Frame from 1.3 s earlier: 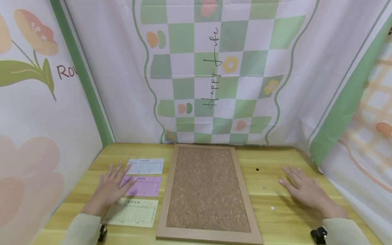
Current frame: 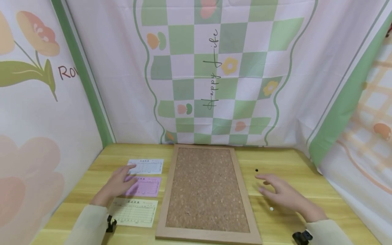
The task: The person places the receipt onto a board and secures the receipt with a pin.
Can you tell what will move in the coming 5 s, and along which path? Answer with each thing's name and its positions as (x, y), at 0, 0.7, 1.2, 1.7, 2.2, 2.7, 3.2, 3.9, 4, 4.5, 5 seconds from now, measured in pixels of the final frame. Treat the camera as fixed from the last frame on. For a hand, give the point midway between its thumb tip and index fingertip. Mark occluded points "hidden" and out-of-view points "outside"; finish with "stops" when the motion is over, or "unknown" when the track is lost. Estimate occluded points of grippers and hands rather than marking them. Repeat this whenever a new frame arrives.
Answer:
left hand: (145, 171) (146, 169) (144, 163) (143, 163) (143, 163) (144, 164) stops
right hand: (265, 183) (250, 191) stops

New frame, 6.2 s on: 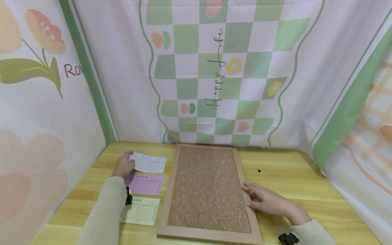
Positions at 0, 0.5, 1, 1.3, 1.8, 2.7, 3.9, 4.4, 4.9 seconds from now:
white paper receipt: (148, 163) (147, 161) (147, 159) (147, 158) (149, 157) (160, 156) (178, 157) (185, 157) (191, 157)
left hand: (141, 156) (140, 155) (140, 155) (139, 154) (140, 153) (152, 151) (170, 152) (177, 150) (183, 151)
right hand: (251, 195) (251, 195) (251, 194) (251, 195) (251, 195) (250, 193) (237, 173) (229, 168) (224, 162)

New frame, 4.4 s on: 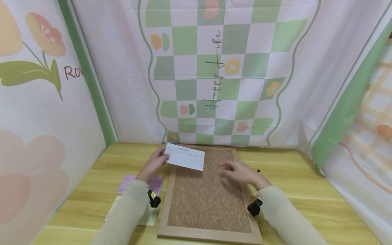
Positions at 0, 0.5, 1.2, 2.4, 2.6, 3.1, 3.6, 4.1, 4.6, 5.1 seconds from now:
white paper receipt: (184, 157) (191, 157) (198, 157) (205, 160) (205, 162) (206, 163) stops
left hand: (177, 151) (182, 152) (190, 152) (195, 157) (196, 158) (196, 160) (196, 160) (195, 161) (198, 162) (198, 162)
right hand: (228, 168) (224, 162) (224, 163) (232, 166) (233, 166) stops

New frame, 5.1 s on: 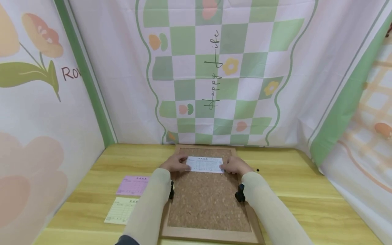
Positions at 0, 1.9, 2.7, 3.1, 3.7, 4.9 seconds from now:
black push pin: (258, 170) (258, 170) (257, 170) (256, 170) (254, 167) (230, 161)
right hand: (233, 169) (267, 167) (265, 169) (266, 169) (262, 167) (238, 159)

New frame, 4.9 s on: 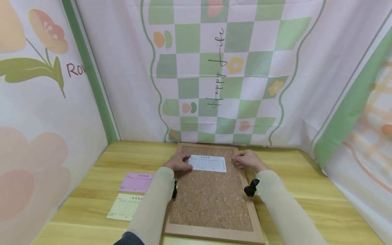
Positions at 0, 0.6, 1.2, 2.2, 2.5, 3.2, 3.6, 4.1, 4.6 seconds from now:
black push pin: (232, 160) (222, 158) (210, 156) (205, 156) stops
right hand: (241, 159) (231, 158) (218, 155) (214, 155) stops

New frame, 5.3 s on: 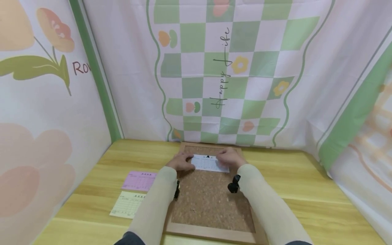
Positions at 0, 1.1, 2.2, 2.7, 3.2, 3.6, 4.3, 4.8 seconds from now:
left hand: (202, 162) (202, 161) (202, 161) (202, 160) (198, 159) (186, 160) (155, 170) (143, 176)
right hand: (225, 158) (249, 167) (253, 175) stops

